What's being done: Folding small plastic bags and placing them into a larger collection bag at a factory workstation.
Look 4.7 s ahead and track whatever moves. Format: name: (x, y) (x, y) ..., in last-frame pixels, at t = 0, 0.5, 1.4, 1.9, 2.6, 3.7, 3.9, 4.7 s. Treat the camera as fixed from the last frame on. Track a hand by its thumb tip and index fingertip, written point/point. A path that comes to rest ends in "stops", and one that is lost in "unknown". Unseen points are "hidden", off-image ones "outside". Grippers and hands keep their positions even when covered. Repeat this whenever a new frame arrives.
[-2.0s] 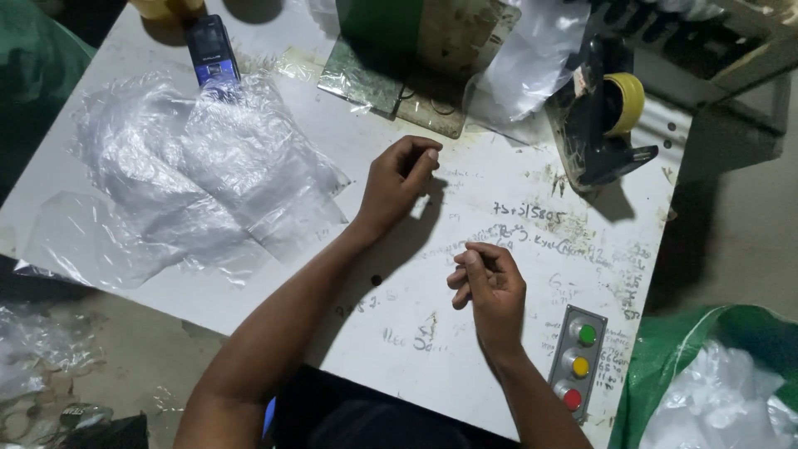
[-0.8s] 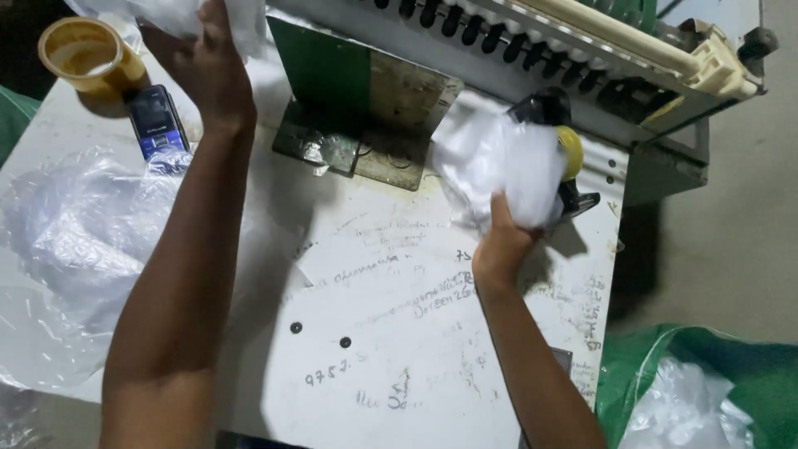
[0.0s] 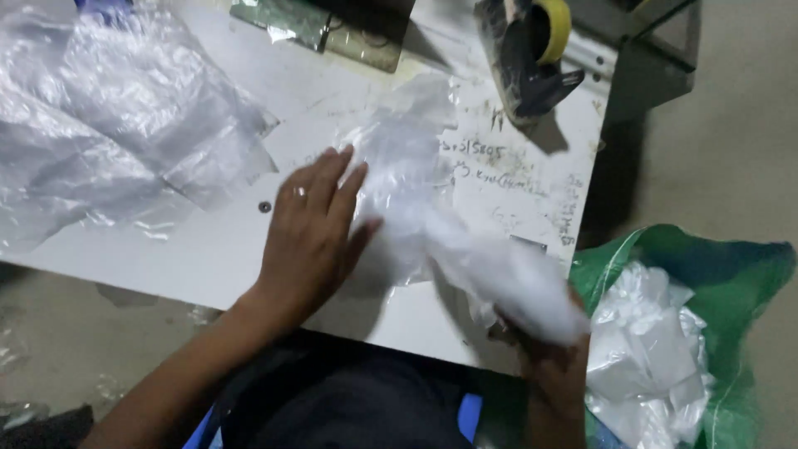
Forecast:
stack of small translucent plastic bags: (517, 284) (373, 380) (376, 333) (435, 323) (434, 326) (284, 320) (312, 305) (334, 337)
stack of small translucent plastic bags: (397, 193) (375, 202) stops
clear plastic wrapper bag: hidden hidden hidden hidden (211, 144) (250, 339) (261, 328) (290, 320)
left hand: (376, 225)/(355, 168) (355, 401)/(316, 427) (366, 334)/(369, 314) (235, 179)/(211, 187) (190, 118)/(181, 129) (227, 355)/(235, 352) (228, 346)/(227, 353) (264, 283)/(286, 306)
right hand: (497, 321)/(497, 303) (418, 380)/(408, 361) (396, 372)/(405, 324) (424, 331)/(428, 313) (421, 332)/(432, 309) (291, 323)/(297, 319) (318, 316)/(327, 304) (352, 345)/(355, 329)

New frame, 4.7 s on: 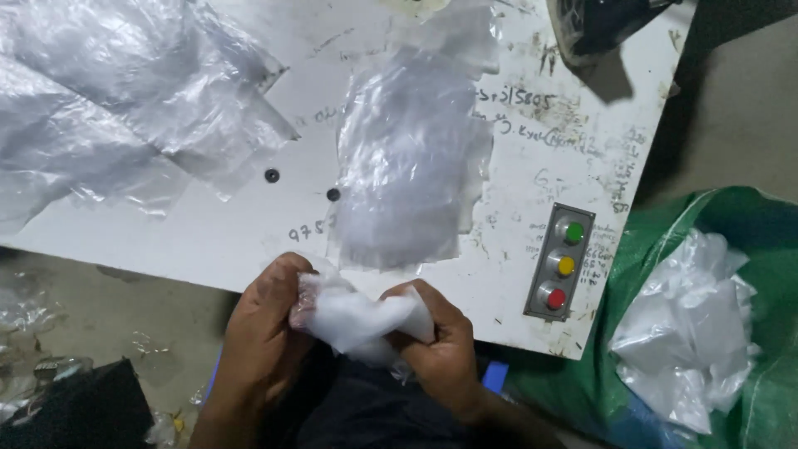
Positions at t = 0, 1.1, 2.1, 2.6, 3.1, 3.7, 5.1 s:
stack of small translucent plastic bags: (368, 319) (491, 287) (500, 303) (463, 317) (467, 342) (413, 334) (481, 326)
clear plastic wrapper bag: (318, 299) (486, 284) (500, 301) (463, 317) (467, 342) (413, 334) (481, 326)
left hand: (286, 258)/(312, 282) (495, 331)/(489, 312) (466, 295)/(470, 300) (441, 298)/(438, 291) (436, 336)/(431, 327) (383, 363)/(386, 343) (421, 307)/(417, 298)
right hand: (387, 326)/(389, 308) (488, 314)/(478, 306) (467, 343)/(514, 298) (472, 320)/(471, 303) (513, 287)/(516, 264) outside/(681, 1) (490, 327)/(502, 314)

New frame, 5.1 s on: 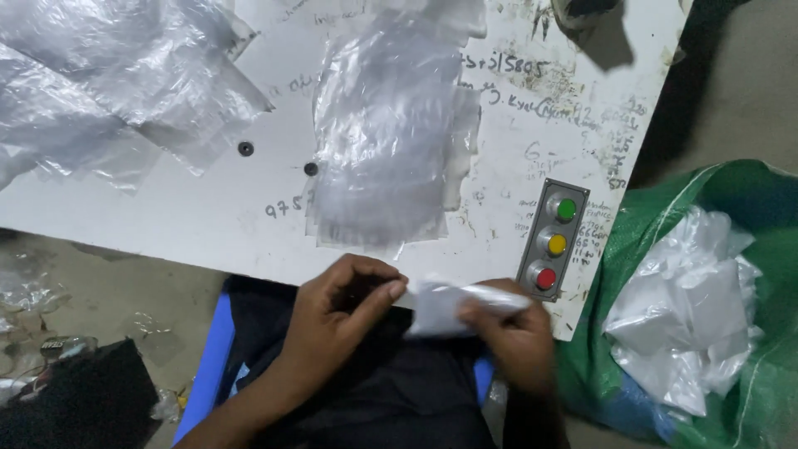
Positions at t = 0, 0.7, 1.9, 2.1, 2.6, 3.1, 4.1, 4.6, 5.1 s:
stack of small translucent plastic bags: (459, 307) (667, 324) (667, 324) (667, 324) hidden hidden hidden hidden hidden
stack of small translucent plastic bags: (387, 135) (406, 92) (434, 162) (399, 350) (364, 347) (409, 354) (450, 256) (475, 247) (469, 246)
clear plastic wrapper bag: (459, 307) (667, 324) (667, 324) (667, 324) hidden hidden hidden hidden hidden
clear plastic wrapper bag: hidden hidden hidden hidden hidden hidden (165, 121) (196, 108) (229, 136)
single small clear plastic bag: (449, 15) (449, 15) (449, 15) (449, 15) (412, 80) hidden hidden hidden hidden
left hand: (395, 287)/(392, 279) (416, 129)/(421, 109) (393, 219)/(375, 192) (392, 361)/(389, 359) (348, 424)/(345, 397) (368, 388)/(370, 377) (321, 240)/(327, 237) (189, 124)/(189, 130) (245, 148)/(236, 159)
right hand: (474, 307)/(487, 294) (370, 256)/(390, 223) (462, 281)/(483, 259) (499, 200)/(500, 172) (406, 133)/(405, 89) (415, 368)/(412, 317) (415, 276)/(425, 246) (445, 258)/(486, 224) (438, 260)/(476, 226)

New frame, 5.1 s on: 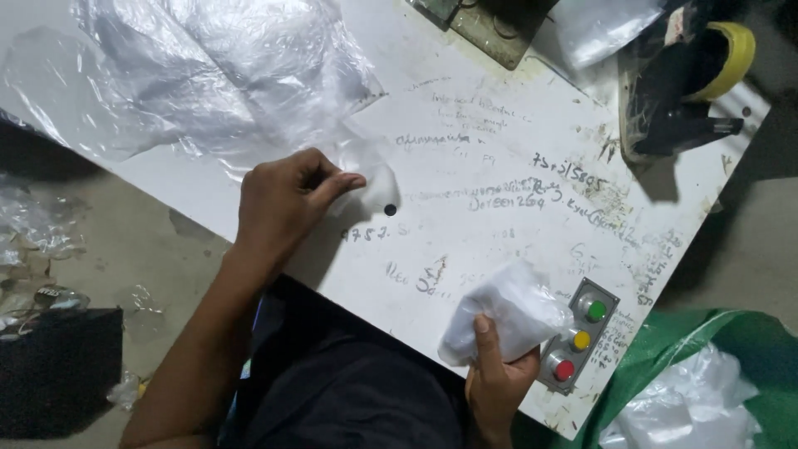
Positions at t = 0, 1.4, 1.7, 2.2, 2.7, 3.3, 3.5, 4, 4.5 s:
stack of small translucent plastic bags: (509, 314) (495, 338) (470, 330) (430, 356) (464, 342) (510, 295) (502, 296) (500, 291) (457, 346)
clear plastic wrapper bag: (349, 162) (346, 219) (415, 295) (413, 293) (418, 300) (501, 286) (499, 288) (508, 290) (466, 342)
left hand: (357, 175)/(343, 180) (375, 241)/(354, 234) (408, 279)/(402, 297) (450, 308)/(435, 319) (494, 372)/(486, 355) (501, 331)/(504, 310) (482, 323)/(505, 295) (488, 273)/(516, 247) (464, 317)/(468, 306)
right hand: (482, 319)/(519, 298) (464, 347)/(497, 320) (448, 345)/(466, 318) (424, 377)/(424, 318) (459, 345)/(472, 325) (551, 340)/(527, 319) (523, 332)/(515, 323) (507, 300)/(547, 276) (470, 344)/(488, 308)

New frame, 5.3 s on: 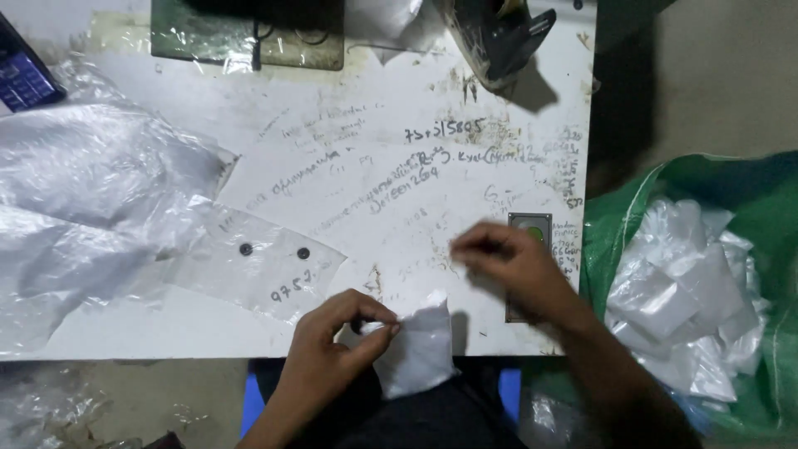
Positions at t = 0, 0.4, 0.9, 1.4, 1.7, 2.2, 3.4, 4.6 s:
stack of small translucent plastic bags: (414, 349) (384, 277) (389, 267) (411, 255) (450, 311) hidden hidden hidden
clear plastic wrapper bag: (414, 349) (384, 277) (389, 267) (411, 255) (450, 311) hidden hidden hidden
stack of small translucent plastic bags: (387, 19) (387, 19) (387, 19) (387, 19) (387, 19) (387, 19) (463, 105) (397, 393)
stack of small translucent plastic bags: hidden hidden hidden hidden hidden hidden outside (380, 195)
left hand: (390, 328)/(393, 326) (392, 322)/(394, 322) (405, 315)/(403, 318) (426, 299)/(427, 297) (428, 311)/(417, 308) (199, 258)/(191, 258) outside (382, 382)/(367, 407)
right hand: (459, 253)/(455, 242) outside/(532, 18) (540, 79)/(540, 104) (446, 284)/(444, 305) (447, 312)/(455, 293) (637, 286)/(645, 281) (478, 117)/(513, 107) outside/(406, 389)

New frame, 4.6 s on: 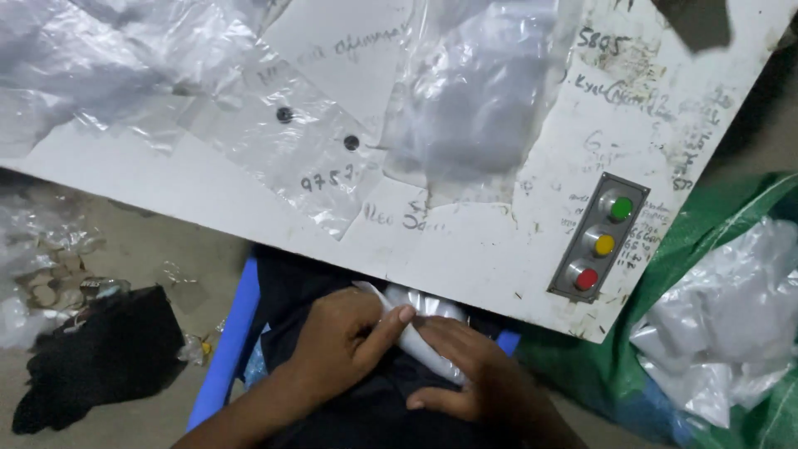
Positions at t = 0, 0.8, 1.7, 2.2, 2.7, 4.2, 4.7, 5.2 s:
clear plastic wrapper bag: (293, 143) (296, 132) (277, 232) (313, 251) (301, 225) (373, 237) (371, 299) (360, 279)
stack of small translucent plastic bags: (418, 327) (531, 264) (345, 256) (393, 265) (369, 304) (374, 255) (372, 300) (357, 278)
left hand: (403, 310)/(379, 330) (357, 186)/(338, 185) (252, 264)/(261, 271) (316, 232)/(331, 245) (369, 259)/(353, 260) (377, 235)/(373, 232) (372, 260)/(357, 252) (319, 291)/(304, 284)
right hand: (420, 387)/(422, 323) (501, 279)/(504, 258) (362, 273)/(368, 246) (386, 287)/(400, 251) (381, 303)/(362, 272) (387, 301)/(393, 260) (397, 273)/(399, 244) (556, 136)/(576, 120)

